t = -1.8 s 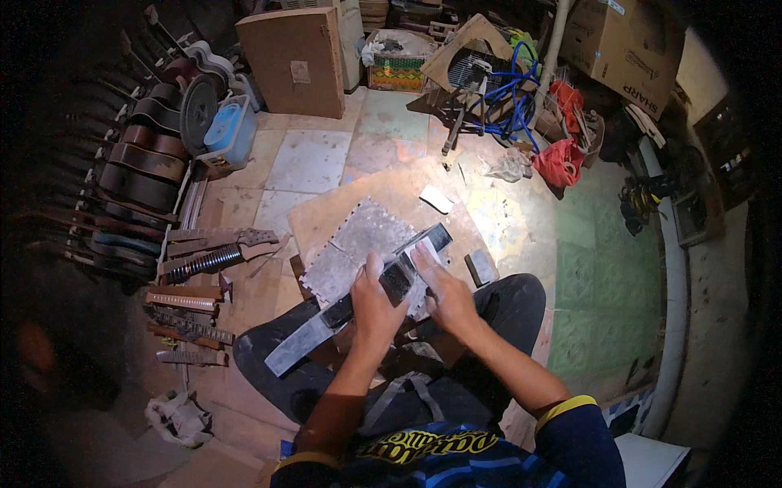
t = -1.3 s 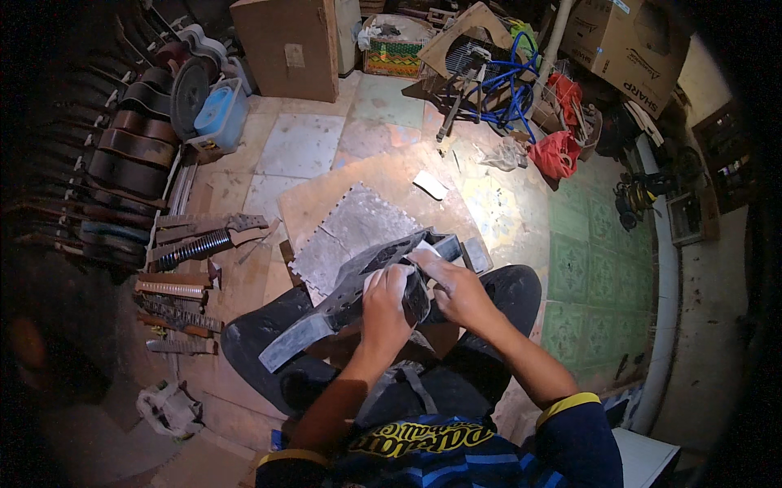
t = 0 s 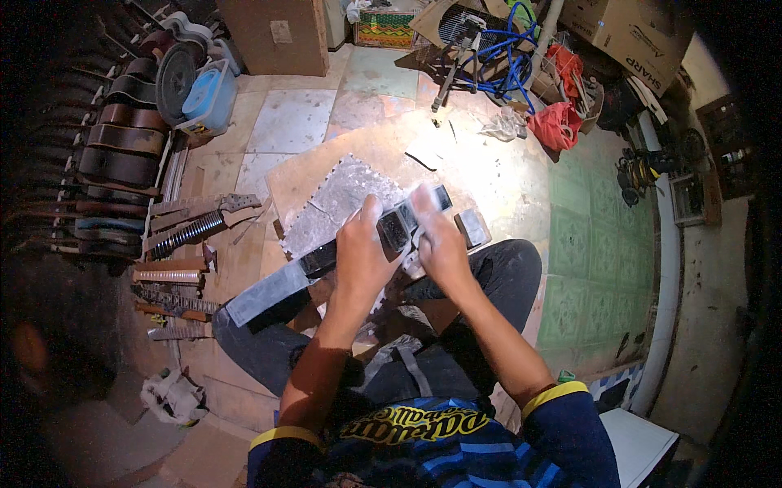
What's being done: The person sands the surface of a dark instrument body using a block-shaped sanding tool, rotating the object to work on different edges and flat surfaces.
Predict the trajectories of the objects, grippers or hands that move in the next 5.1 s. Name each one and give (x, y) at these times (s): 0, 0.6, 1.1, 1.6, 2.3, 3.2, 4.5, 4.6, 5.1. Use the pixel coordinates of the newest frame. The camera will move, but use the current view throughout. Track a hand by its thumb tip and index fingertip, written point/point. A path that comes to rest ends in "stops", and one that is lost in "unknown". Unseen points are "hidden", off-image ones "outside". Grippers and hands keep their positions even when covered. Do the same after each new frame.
dark guitar body: (340, 254) (335, 247) (333, 251) (336, 246) (348, 239) (362, 219) (352, 228) (349, 223) (345, 223)
sanding block with loose sandpaper: (423, 205) (405, 212) (405, 200) (433, 201) (426, 222) (429, 228) (428, 232) stops
left hand: (405, 236)/(381, 211) (396, 231)/(370, 205) (391, 237)/(359, 193) (404, 230)/(378, 202) (415, 226)/(392, 190) (414, 220)/(412, 173) (401, 224)/(405, 189) (401, 220)/(407, 185) (407, 229)/(403, 192)
right hand: (430, 242)/(414, 196) (420, 253)/(399, 205) (413, 243)/(395, 196) (436, 238)/(424, 191) (440, 244)/(429, 205) (426, 254)/(423, 223) (425, 258)/(422, 237) (425, 258)/(421, 238) (429, 257)/(426, 234)

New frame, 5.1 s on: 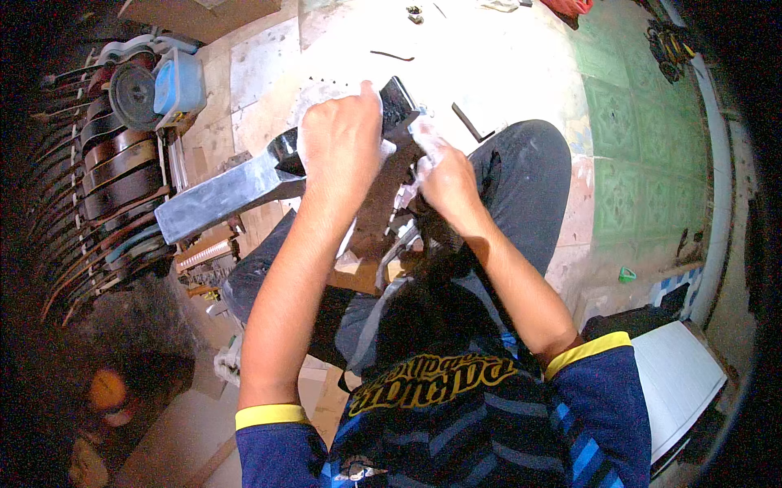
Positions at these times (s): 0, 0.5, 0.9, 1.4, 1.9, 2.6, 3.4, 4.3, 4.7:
dark guitar body: (301, 156) (302, 160) (299, 164) (301, 166) (298, 162) (302, 161) (303, 163) (321, 191) (324, 202)
sanding block with loose sandpaper: (424, 132) (422, 133) (420, 128) (412, 134) (406, 136) (415, 118) (421, 120) (425, 128) (415, 150)
left hand: (382, 137)/(359, 96) (364, 126)/(359, 95) (370, 139)/(355, 96) (368, 151)/(346, 98) (364, 149)/(344, 103) (368, 151)/(346, 99) (366, 147)/(352, 106) (370, 161)/(368, 135) (373, 170)/(372, 149)
right hand: (427, 162)/(416, 134) (424, 166)/(416, 132) (427, 155)/(420, 125) (419, 153)/(410, 119) (411, 162)/(399, 126) (421, 151)/(411, 114) (426, 141)/(419, 106) (424, 161)/(420, 124) (418, 180)/(415, 136)

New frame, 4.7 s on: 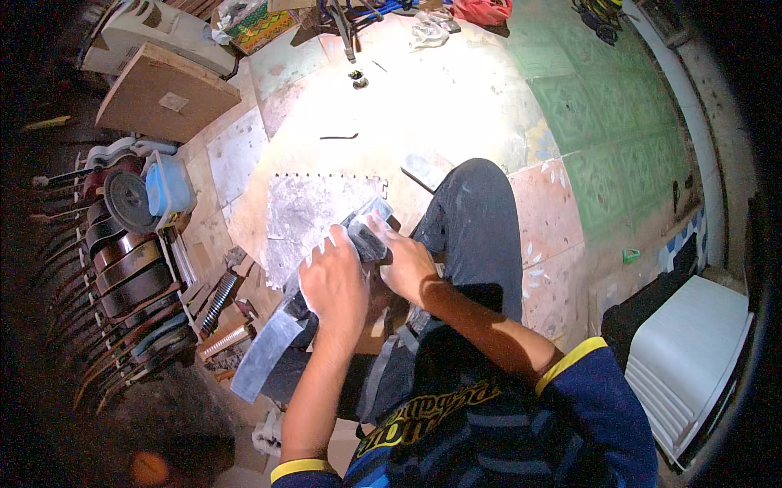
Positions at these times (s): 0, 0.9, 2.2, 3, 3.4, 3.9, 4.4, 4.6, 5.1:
dark guitar body: (308, 293) (308, 291) (291, 273) (280, 263) (284, 256) (286, 263) (284, 268) (284, 262) (275, 254)
sanding block with loose sandpaper: (376, 224) (381, 216) (367, 219) (358, 225) (381, 189) (360, 211) (355, 205) (384, 179) (384, 197)
left hand: (341, 256)/(335, 240) (345, 254)/(336, 238) (333, 248)/(312, 223) (310, 228)/(299, 203) (316, 223)/(307, 200) (317, 228)/(310, 208) (322, 227)/(308, 204) (323, 223)/(308, 197) (306, 227)/(308, 210)
right hand: (386, 249)/(373, 213) (390, 244)/(380, 204) (377, 245)/(359, 206) (370, 224)/(347, 194) (389, 210)/(374, 188) (382, 218)/(361, 194) (381, 224)/(357, 197) (391, 203)/(370, 175) (370, 198)/(371, 181)

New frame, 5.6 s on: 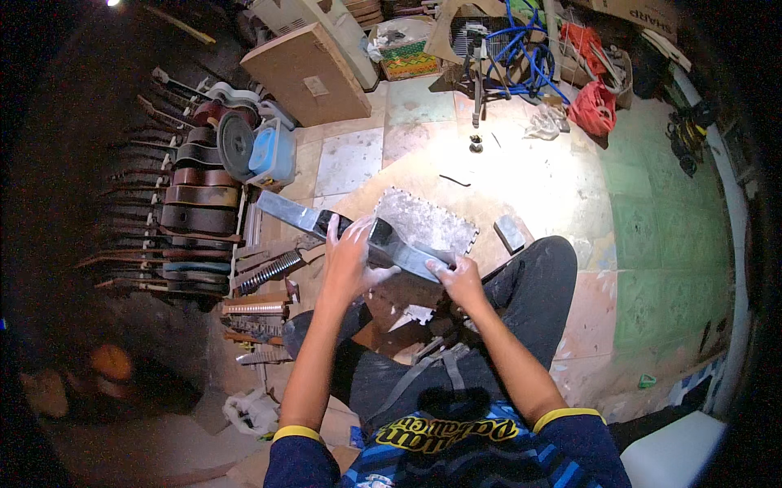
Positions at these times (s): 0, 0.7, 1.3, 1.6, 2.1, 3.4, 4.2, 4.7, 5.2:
dark guitar body: (359, 237) (335, 246) (330, 248) (328, 250) (332, 265) (377, 306) stops
sanding block with loose sandpaper: (442, 264) (431, 255) (493, 242) (488, 249) (506, 278) (456, 269) (458, 256) stops
left hand: (388, 268)/(372, 221) (377, 255)/(337, 233) (371, 249)/(315, 232) (348, 239)/(325, 244) (379, 271)/(342, 244) (432, 288)/(420, 257) (429, 290)/(416, 260) (430, 293)/(417, 265) (428, 293)/(418, 266)
right hand: (426, 264)/(432, 257) (421, 256)/(423, 250) (502, 247)/(505, 235) (495, 252)/(498, 238) (506, 253)/(502, 245) (470, 273)/(453, 248) (469, 263)/(453, 239) (467, 264)/(451, 237) (464, 271)/(450, 245)

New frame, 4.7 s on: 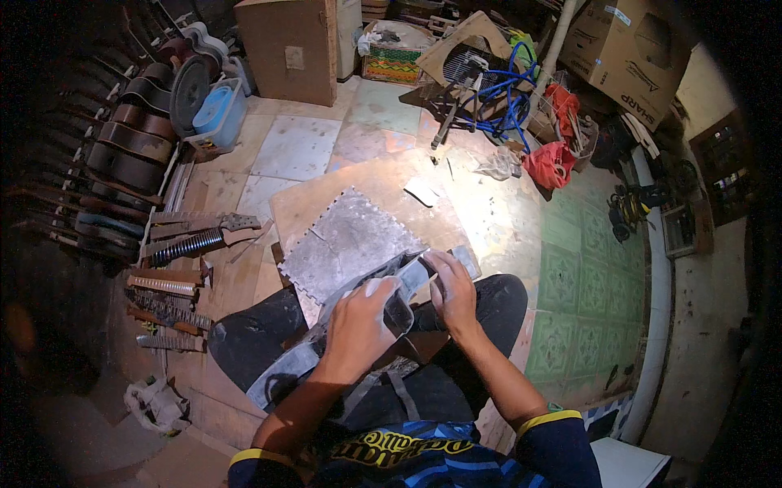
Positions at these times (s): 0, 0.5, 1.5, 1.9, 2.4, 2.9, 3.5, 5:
sanding block with loose sandpaper: (426, 277) (427, 280) (427, 288) (429, 286) (429, 284) (429, 282) (411, 297) (416, 289)
left hand: (403, 314)/(396, 284) (400, 315)/(396, 286) (405, 316)/(402, 287) (402, 313)/(400, 287) (403, 309)/(397, 285) (402, 307)/(397, 282) (396, 306)/(385, 279) (391, 311)/(379, 283)
right hand: (430, 288)/(425, 260) (426, 295)/(421, 267) (427, 301)/(423, 278) (432, 300)/(430, 274) (431, 299)/(431, 270) (427, 299)/(428, 270) (420, 301)/(419, 274) (421, 294)/(419, 268)

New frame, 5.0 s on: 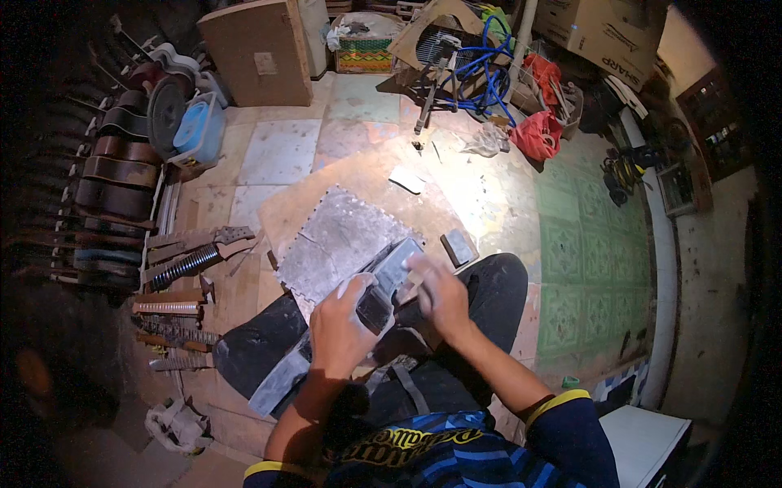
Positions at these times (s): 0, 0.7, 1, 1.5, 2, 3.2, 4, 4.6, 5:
dark guitar body: (332, 322) (328, 320) (332, 319) (332, 323) (333, 323) (329, 320) (326, 304) (314, 296) (300, 282)
sanding block with loose sandpaper: (411, 281) (412, 273) (403, 288) (395, 289) (393, 286) (392, 282) (416, 243) (401, 242) (395, 263)
left hand: (386, 308)/(369, 281) (384, 309)/(365, 282) (384, 309)/(368, 284) (386, 310)/(369, 284) (387, 310)/(370, 284) (380, 306)/(359, 279) (366, 298)/(343, 271) (351, 300)/(321, 272) (306, 271)/(297, 262)
right hand: (416, 286)/(411, 260) (417, 280)/(412, 252) (412, 290)/(404, 264) (409, 292)/(395, 262) (410, 290)/(395, 260) (408, 295)/(391, 265) (401, 249)/(420, 222) (398, 245)/(396, 233) (368, 283)/(377, 246)

